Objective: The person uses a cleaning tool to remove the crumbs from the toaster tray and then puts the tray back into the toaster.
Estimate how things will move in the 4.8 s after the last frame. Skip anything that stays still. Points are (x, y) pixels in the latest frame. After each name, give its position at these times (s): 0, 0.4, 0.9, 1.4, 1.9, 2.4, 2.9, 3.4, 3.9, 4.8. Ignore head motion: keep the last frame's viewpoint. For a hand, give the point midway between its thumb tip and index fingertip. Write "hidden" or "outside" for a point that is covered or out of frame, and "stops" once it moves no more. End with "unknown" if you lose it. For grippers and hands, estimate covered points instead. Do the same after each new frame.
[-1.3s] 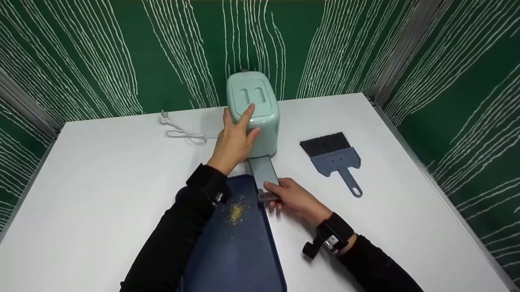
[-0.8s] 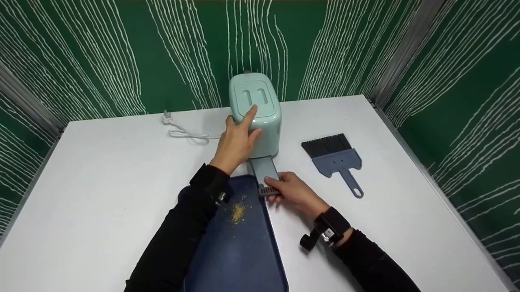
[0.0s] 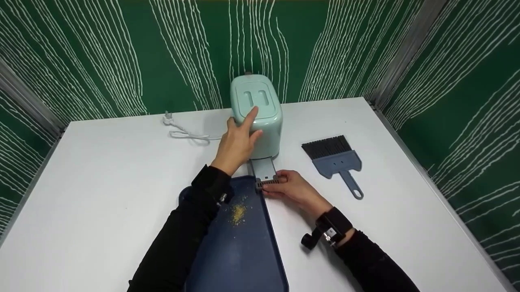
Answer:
gray toaster crumb tray: (265, 173) (264, 172) (262, 169) (261, 167) (260, 167) (260, 165) stops
right hand: (279, 181) (279, 179) (276, 181) (277, 177) (276, 171) (275, 166) (274, 164) stops

